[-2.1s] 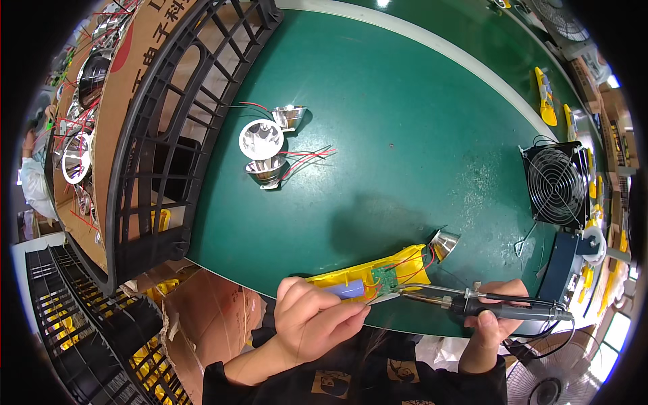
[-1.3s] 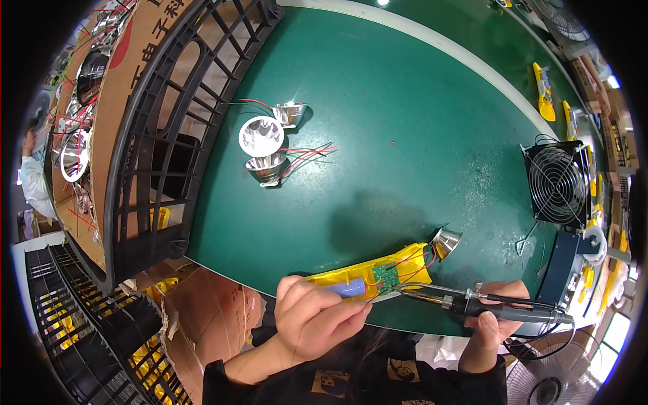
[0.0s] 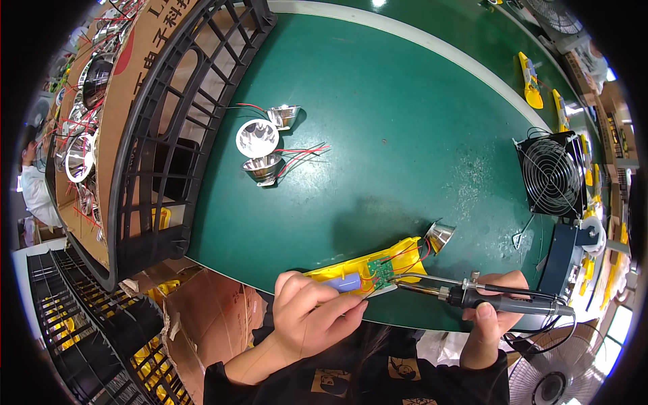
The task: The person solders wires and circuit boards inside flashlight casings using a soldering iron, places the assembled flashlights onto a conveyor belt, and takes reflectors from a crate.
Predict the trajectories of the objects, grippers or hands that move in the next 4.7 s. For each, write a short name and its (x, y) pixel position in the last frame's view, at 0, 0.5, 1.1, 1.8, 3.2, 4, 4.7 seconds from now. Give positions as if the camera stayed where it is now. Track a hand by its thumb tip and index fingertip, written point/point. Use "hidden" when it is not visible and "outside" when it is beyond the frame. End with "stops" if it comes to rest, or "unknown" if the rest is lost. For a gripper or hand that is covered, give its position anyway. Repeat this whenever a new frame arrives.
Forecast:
soldering iron: (480, 300) (475, 297) (477, 297) (474, 299) (492, 303) (494, 312) (465, 300)
yellow flashlight casing with reflector: (366, 270) (365, 270) (363, 269) (363, 270) (364, 271) (359, 279) outside
left hand: (355, 304)/(355, 297) (354, 298)/(363, 283) (360, 296)/(362, 285) (357, 292)/(360, 288) (359, 292)/(359, 287) (323, 301)/(313, 262) outside
right hand: (479, 306)/(490, 285) (472, 300)/(480, 281) (476, 302)/(487, 280) (473, 302)/(481, 282) (495, 310)/(500, 288) (499, 315)/(499, 303) (469, 308)/(470, 298)

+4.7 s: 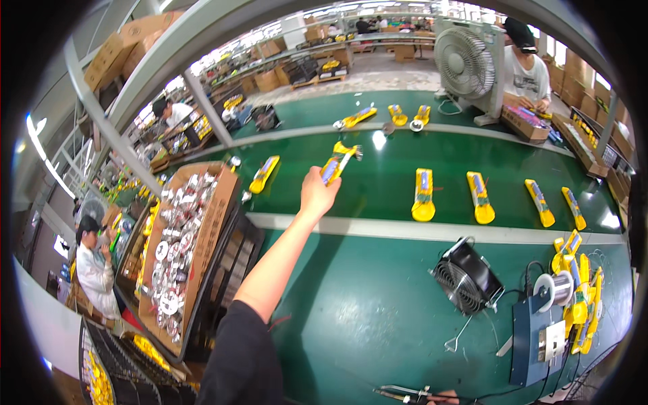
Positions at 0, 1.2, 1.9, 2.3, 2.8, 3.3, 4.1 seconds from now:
soldering iron: (425, 398) (443, 392) (445, 389) (450, 388) (450, 386) (444, 387) (432, 388)
yellow flashlight casing with reflector: (334, 166) (303, 185) stops
yellow flashlight casing: (424, 194) (386, 260) (337, 353) stops
silver reflector with wires: (265, 324) (265, 324) (265, 324) (265, 324) (269, 327) (279, 348) (297, 380)
left hand: (336, 182)/(321, 178) (366, 272)/(363, 272) (322, 378)/(322, 370) (328, 393)/(328, 382) (285, 330)/(279, 324) (281, 326)/(278, 323) (312, 375)/(306, 377)
right hand: (428, 403)/(433, 396) (436, 391)/(446, 383) (447, 387)/(452, 383) (450, 385)/(455, 382) (451, 384)/(455, 381) unknown

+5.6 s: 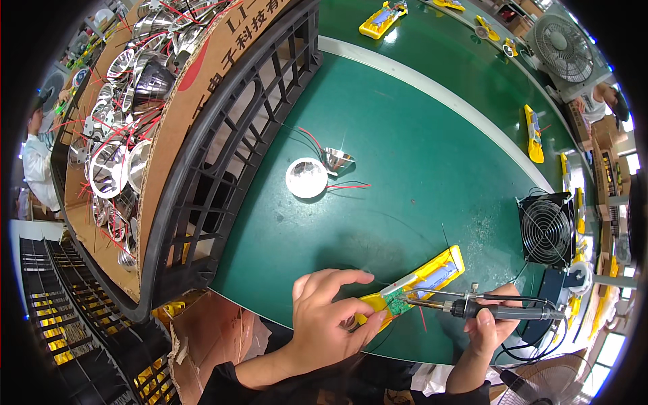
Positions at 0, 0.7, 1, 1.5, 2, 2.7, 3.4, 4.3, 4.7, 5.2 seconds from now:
soldering iron: (482, 310) (489, 307) (490, 306) (487, 304) (476, 308) (470, 309) (484, 308) (489, 343) (472, 338) (467, 322)
yellow flashlight casing: (410, 289) (412, 287) (410, 285) (408, 281) (410, 283) (408, 283) (411, 283) (417, 207) (430, 61) (435, 38)
yellow flashlight casing: (534, 134) (534, 134) (534, 134) (534, 134) (534, 134) (534, 134) (534, 134) (534, 134) (534, 134) (496, 110)
silver reflector with wires: (349, 322) (348, 322) (344, 318) (351, 328) (347, 327) (347, 327) (349, 327) (358, 241) (413, 71) (426, 54)
left hand: (375, 315)/(365, 315) (373, 311)/(367, 310) (366, 307)/(363, 305) (369, 317)/(369, 312) (365, 314)/(362, 312) (363, 314)/(362, 313) (365, 314)/(364, 313) (381, 250)/(374, 210) (435, 81)/(413, 62) (494, 117)/(481, 111)
right hand: (480, 312)/(486, 298) (494, 308)/(495, 296) (494, 304)/(496, 294) (485, 300)/(489, 293) (473, 307)/(483, 299) (468, 309)/(473, 301) (487, 306)/(489, 297) (491, 342)/(490, 337) (468, 341)/(469, 335) (473, 334)/(472, 331)

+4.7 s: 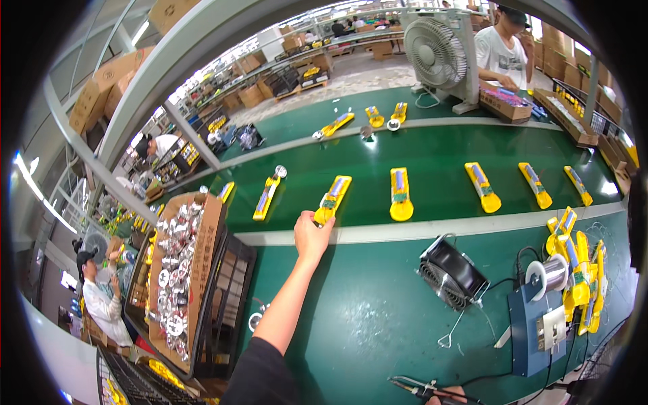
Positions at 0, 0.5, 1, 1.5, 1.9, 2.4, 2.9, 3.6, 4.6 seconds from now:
soldering iron: (437, 394) (428, 381) (437, 366) hidden hidden hidden hidden (451, 361) (436, 326)
yellow flashlight casing: (332, 199) (329, 169) stops
yellow flashlight casing: (400, 193) (402, 192) (363, 263) (319, 353) (325, 348) (325, 348) (333, 347) (346, 344) (354, 341)
silver reflector with wires: (316, 222) (321, 193) stops
silver reflector with wires: (271, 309) (271, 309) (271, 309) (271, 309) (271, 309) (271, 309) (271, 309) (295, 299) (298, 372)
left hand: (332, 219)/(313, 216) (394, 206)/(385, 208) (357, 266)/(350, 272) (321, 362)/(319, 351) (322, 362)/(324, 354) (319, 369)/(317, 365) (335, 378)/(328, 377) (274, 292)/(271, 297) (294, 366)/(296, 363)
right hand: (430, 397)/(435, 392) (439, 390)/(441, 388) (449, 373)/(451, 371) (455, 362)/(456, 364) (456, 362)/(457, 364) (445, 370)/(444, 372) (448, 375)/(450, 373) (465, 365)/(464, 368) (450, 336)/(457, 324)

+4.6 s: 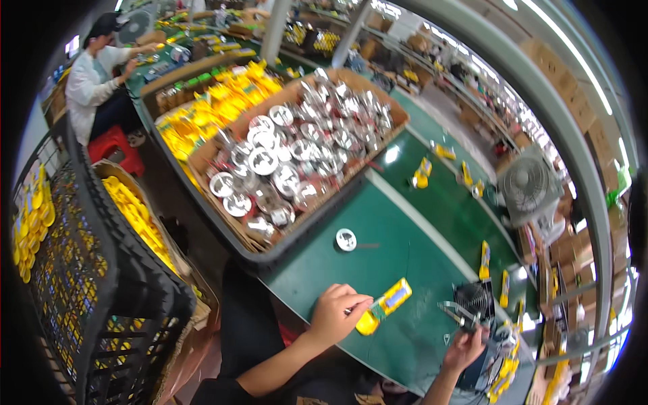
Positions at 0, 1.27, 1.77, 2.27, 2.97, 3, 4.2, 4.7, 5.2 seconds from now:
soldering iron: (468, 322) (424, 343) (422, 342) (422, 342) (423, 342) stops
silver reflector with wires: (350, 310) (352, 335) (352, 335) (353, 335) (352, 335) (352, 335) (352, 335) (346, 327) hidden
left hand: (368, 303)/(367, 301) (363, 326)/(360, 326) stops
right hand: (476, 330)/(479, 327) (418, 340)/(420, 343) (417, 340)/(421, 342) (417, 341)/(422, 340) (417, 340)/(421, 342) (418, 341)/(422, 342) (422, 341)/(421, 345) (423, 342)/(426, 342) (422, 344)/(428, 340)

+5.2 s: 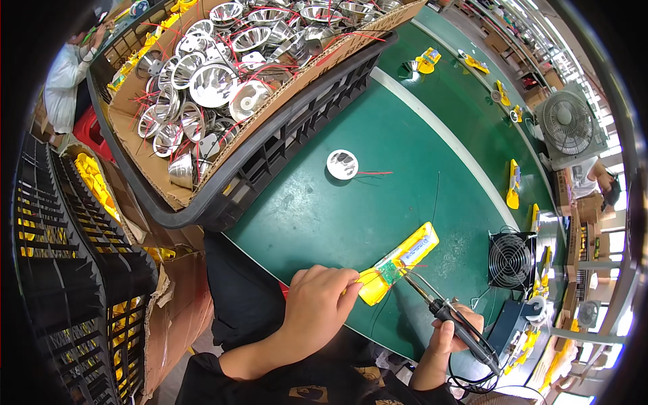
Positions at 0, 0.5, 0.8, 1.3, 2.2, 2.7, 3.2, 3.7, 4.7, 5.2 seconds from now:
soldering iron: (453, 319) (450, 320) (448, 320) (447, 319) (452, 322) (503, 301) (486, 251) (472, 243) (468, 235) (466, 242)
yellow flashlight casing: (400, 263) (399, 261) (399, 260) (398, 261) (398, 262) (408, 261) (398, 258) (405, 211) (476, 102) (476, 102)
yellow flashlight casing: (513, 183) (513, 183) (513, 183) (513, 183) (513, 183) (513, 183) (513, 183) (513, 183) (513, 183) (540, 192)
silver reflector with wires: hidden hidden hidden hidden hidden (350, 287) (364, 301) (420, 213) (466, 115) (466, 115)
left hand: (356, 286)/(354, 281) (366, 289)/(368, 292) (367, 294)/(369, 295) (369, 294)/(368, 295) (367, 293)/(367, 295) (367, 283)/(369, 283) (350, 278)/(349, 273) (371, 231)/(358, 205) (478, 129)/(470, 117) (466, 149)/(453, 147)
right hand: (446, 323)/(453, 314) (443, 323)/(452, 315) (441, 322)/(449, 315) (442, 320)/(449, 314) (449, 320)/(446, 318) (509, 304)/(508, 297) (488, 240)/(483, 240) (472, 228)/(468, 229) (470, 222)/(466, 218) (470, 227)/(464, 225)

